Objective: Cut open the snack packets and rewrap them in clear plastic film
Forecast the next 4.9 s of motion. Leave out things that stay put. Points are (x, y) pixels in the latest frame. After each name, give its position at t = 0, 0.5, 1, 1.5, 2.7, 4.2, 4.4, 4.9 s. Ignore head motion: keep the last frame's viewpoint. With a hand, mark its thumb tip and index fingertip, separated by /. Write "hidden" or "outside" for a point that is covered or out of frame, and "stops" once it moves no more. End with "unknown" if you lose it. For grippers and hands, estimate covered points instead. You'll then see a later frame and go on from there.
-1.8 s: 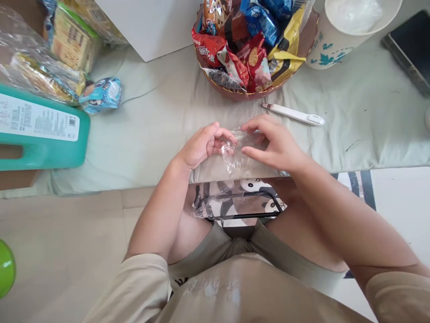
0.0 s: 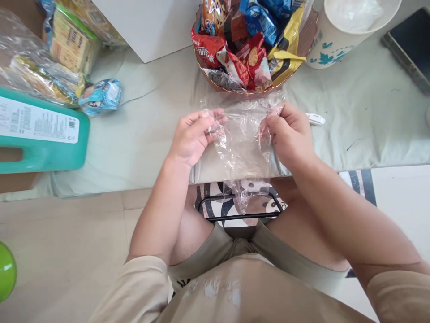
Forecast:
clear plastic film: (243, 142) (248, 142) (245, 130) (267, 115) (248, 110) (254, 129) (239, 145) (231, 123)
left hand: (221, 118)/(210, 127) (239, 149)/(232, 131) (215, 129)/(212, 122) (234, 143)/(225, 138) (208, 128)/(182, 110) (219, 148)/(217, 145) (204, 138)/(211, 144) (198, 119)/(200, 123)
right hand: (263, 110)/(269, 124) (264, 113)/(267, 124) (247, 132)/(258, 138) (281, 113)/(285, 127) (259, 160)/(266, 139) (252, 176)/(303, 107) (249, 157)/(269, 97) (251, 171)/(260, 96)

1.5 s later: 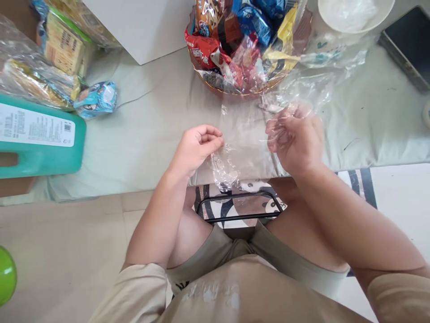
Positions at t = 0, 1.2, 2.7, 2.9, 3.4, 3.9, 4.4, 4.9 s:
clear plastic film: (262, 117) (241, 113) (248, 132) (233, 147) (226, 125) (230, 135) (227, 136) (234, 156)
left hand: (230, 145)/(221, 140) (202, 131)/(176, 112) (214, 151)/(213, 147) (198, 141)/(206, 147) (193, 121)/(196, 125) (194, 119)/(209, 123) (192, 115)/(206, 121) (208, 129)/(215, 138)
right hand: (276, 114)/(281, 128) (254, 163)/(260, 141) (248, 178)/(294, 110) (244, 159)/(263, 99) (246, 174)/(254, 98) (251, 135)/(245, 116) (284, 117)/(289, 107) (259, 135)/(263, 111)

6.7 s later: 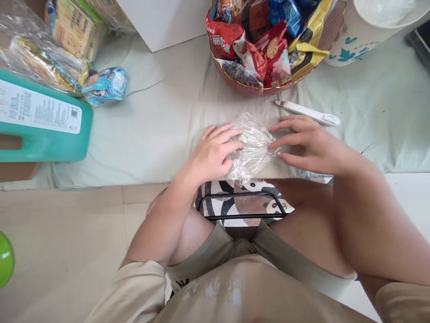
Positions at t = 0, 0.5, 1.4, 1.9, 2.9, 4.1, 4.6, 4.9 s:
clear plastic film: (250, 148) (249, 146) (253, 135) (254, 139) (251, 141) (255, 130) stops
left hand: (224, 156)/(243, 151) (239, 175)/(244, 151) (229, 128)/(220, 123) (234, 131)/(224, 123) (227, 131)/(221, 119) (228, 131)/(219, 137) (214, 128)/(212, 131) (225, 136)/(216, 129)
right hand: (278, 152)/(269, 153) (261, 165)/(251, 149) (276, 134)/(287, 133) (275, 132)/(287, 131) (269, 135)/(279, 134) (276, 129)/(285, 127) stops

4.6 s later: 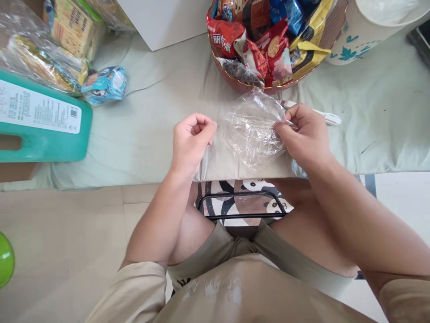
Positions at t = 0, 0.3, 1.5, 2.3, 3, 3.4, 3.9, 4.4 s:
clear plastic film: (254, 128) (254, 127) (248, 154) (242, 160) (241, 165) (244, 169) (247, 159) (246, 153)
left hand: (214, 127)/(212, 130) (225, 136)/(216, 128) (233, 135)/(224, 133) (225, 130)/(224, 135) (223, 132)/(225, 124) (235, 146)/(223, 145) (235, 140)/(220, 129) (239, 128)/(232, 111)
right hand: (276, 128)/(285, 126) (276, 129)/(286, 125) (269, 142)/(270, 138) (265, 148)/(264, 147) (264, 147)/(268, 147) (262, 148)/(267, 148) (264, 143)/(270, 143) (266, 141)/(266, 140)

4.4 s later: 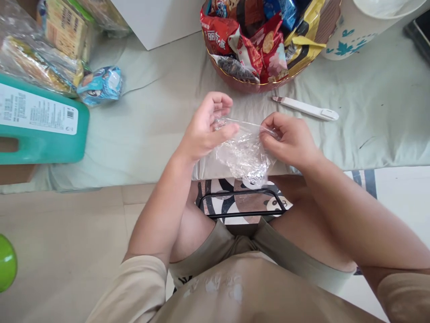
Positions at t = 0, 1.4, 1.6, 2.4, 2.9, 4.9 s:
clear plastic film: (243, 151) (254, 123) (248, 135) (258, 112) (256, 128) hidden
left hand: (235, 126)/(229, 109) (231, 123)/(223, 120) (219, 103)/(216, 123) (216, 105)/(208, 105) (253, 121)/(257, 122) unknown
right hand: (263, 138)/(263, 137) (268, 123)/(270, 115) (285, 119)/(276, 126) (263, 118)/(277, 127) (258, 125)/(261, 133) outside/(423, 28)

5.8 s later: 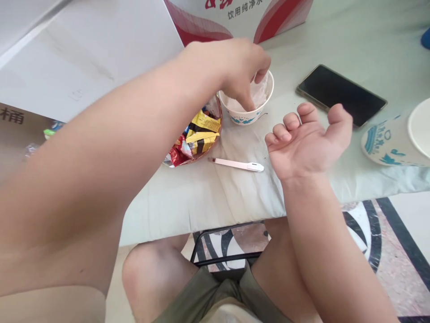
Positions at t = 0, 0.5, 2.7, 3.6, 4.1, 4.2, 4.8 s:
clear plastic film: (257, 92) (256, 80) hidden (238, 89) (258, 87) (276, 79) (368, 50)
pink gold-rimmed bowl of snack packets: (188, 131) (188, 131) (188, 131) (180, 125) (190, 118) (201, 110) (250, 69)
white paper bowl with teal leaf print: (248, 97) (248, 97) (248, 97) (248, 97) (258, 88) (277, 80) (367, 51)
left hand: (241, 112)/(251, 89) (239, 95)/(244, 92) unknown
right hand: (342, 93)/(292, 117) (310, 94)/(277, 117) (289, 99)/(279, 118) (246, 125)/(243, 98) (259, 115)/(260, 109) (272, 111)/(273, 105) (338, 96)/(339, 90)

